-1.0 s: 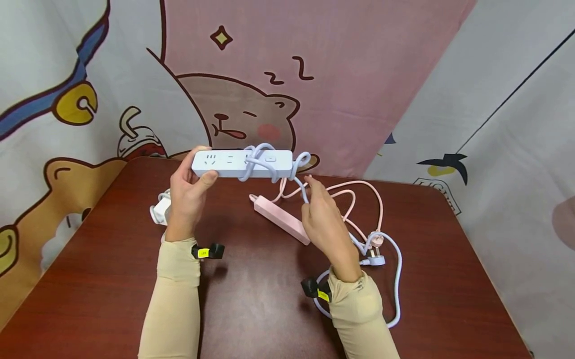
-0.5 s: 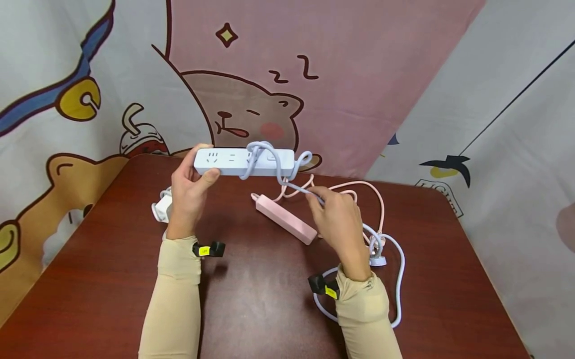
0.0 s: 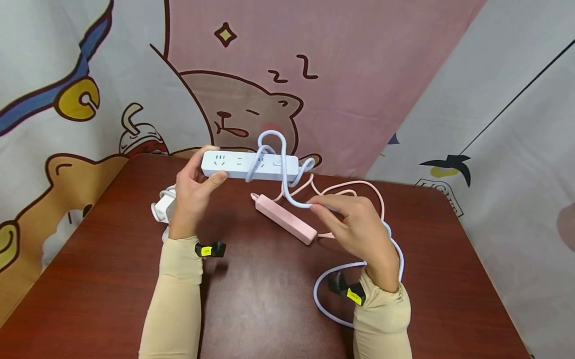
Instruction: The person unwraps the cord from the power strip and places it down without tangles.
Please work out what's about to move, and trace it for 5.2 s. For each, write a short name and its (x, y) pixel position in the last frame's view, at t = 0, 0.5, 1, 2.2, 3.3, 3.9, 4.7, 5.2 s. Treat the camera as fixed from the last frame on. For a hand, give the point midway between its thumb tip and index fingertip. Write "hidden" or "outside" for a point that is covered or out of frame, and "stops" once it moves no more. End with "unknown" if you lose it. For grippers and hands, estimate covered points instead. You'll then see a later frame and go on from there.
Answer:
light blue power strip: (250, 166) (262, 180) (253, 180) (254, 179) (247, 162) (262, 181) (233, 162) (204, 155)
left hand: (228, 159) (240, 168) (230, 166) (231, 164) (225, 158) (242, 170) (211, 157) (186, 151)
right hand: (318, 205) (352, 177) (350, 179) (286, 205) (292, 217) (333, 188) (371, 181) (383, 185)

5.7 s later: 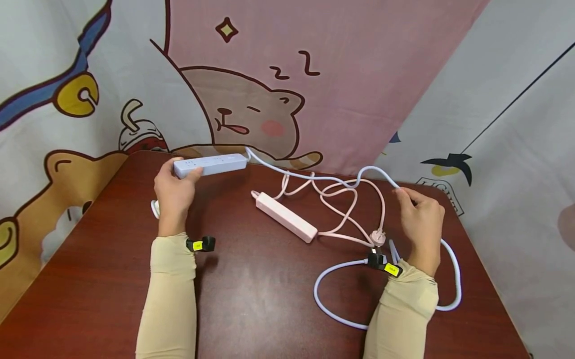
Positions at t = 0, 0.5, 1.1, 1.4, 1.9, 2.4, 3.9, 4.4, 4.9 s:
light blue power strip: (210, 165) (229, 179) (244, 187) stops
white power strip: (155, 208) (155, 208) (155, 208) (155, 208) (155, 208) (155, 208) (177, 179) (224, 181) (289, 186)
left hand: (197, 163) (219, 182) (232, 197) (235, 201) (231, 187) (162, 175) (172, 185) (214, 178) (267, 173)
right hand: (405, 188) (410, 192) (407, 201) (397, 203) (405, 194) (316, 173) (210, 172) (262, 173) (315, 179)

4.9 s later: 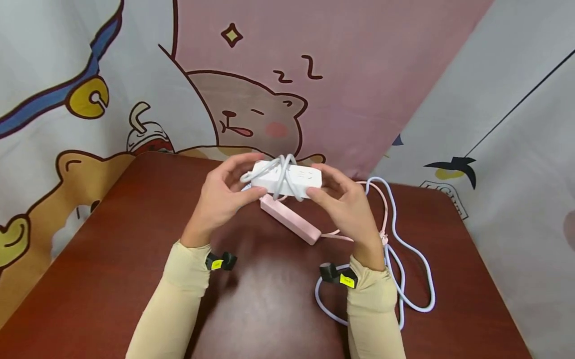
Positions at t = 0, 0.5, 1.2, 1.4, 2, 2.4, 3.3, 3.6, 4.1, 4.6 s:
white power strip: (287, 179) (302, 182) (301, 187) (302, 190) (302, 221) (299, 221) (287, 182) (281, 171) (278, 166) (284, 186)
left hand: (269, 173) (290, 181) (284, 179) (286, 181) (294, 198) (293, 198) (273, 172) (265, 165) (260, 160) (269, 167)
right hand: (316, 180) (332, 185) (327, 191) (327, 194) (316, 194) (314, 198) (322, 191) (316, 201) (314, 206) (339, 187)

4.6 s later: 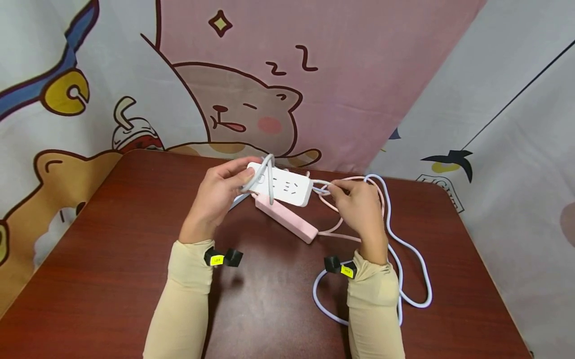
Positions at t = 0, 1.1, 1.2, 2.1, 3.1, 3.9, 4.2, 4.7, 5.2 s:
white power strip: (279, 184) (281, 202) (280, 199) (281, 200) (259, 160) (256, 150) (259, 155) (281, 190) (285, 193)
left hand: (263, 166) (271, 178) (270, 177) (269, 176) (242, 157) (237, 152) (243, 155) (265, 175) (274, 184)
right hand: (336, 184) (363, 164) (363, 164) (357, 169) (351, 194) (348, 204) (347, 196) (342, 178) (326, 184)

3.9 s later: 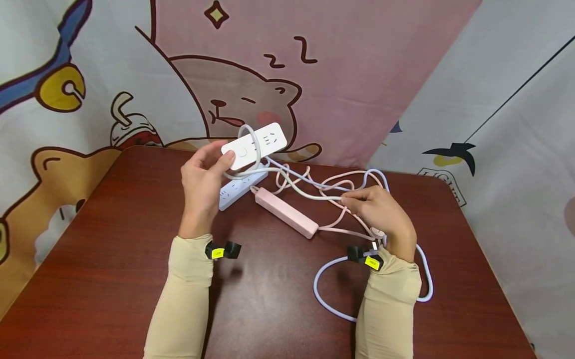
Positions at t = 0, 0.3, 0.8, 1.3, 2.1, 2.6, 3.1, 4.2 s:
white power strip: (254, 146) (257, 150) (281, 185) (285, 189) (291, 186) (285, 200) (281, 199) (293, 191)
left hand: (235, 147) (241, 150) (264, 171) (273, 180) (275, 173) (264, 164) (268, 173) (264, 163)
right hand: (348, 199) (348, 192) (342, 173) (326, 180) (314, 192) (306, 202) (304, 201) (318, 185)

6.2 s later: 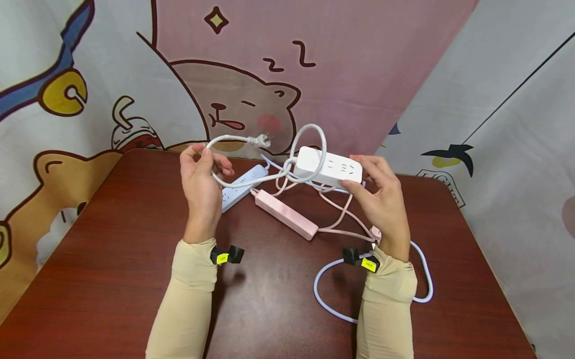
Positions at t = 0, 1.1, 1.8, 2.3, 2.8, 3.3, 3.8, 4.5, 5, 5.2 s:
white power strip: (329, 168) (331, 162) (311, 172) (310, 169) (319, 165) (329, 163) (310, 167) (304, 162) stops
left hand: (211, 147) (255, 169) (268, 170) (275, 168) (261, 161) (251, 165) (266, 174) (274, 178) stops
right hand: (353, 170) (355, 166) (337, 174) (337, 170) (345, 166) (355, 165) (335, 170) (328, 166) stops

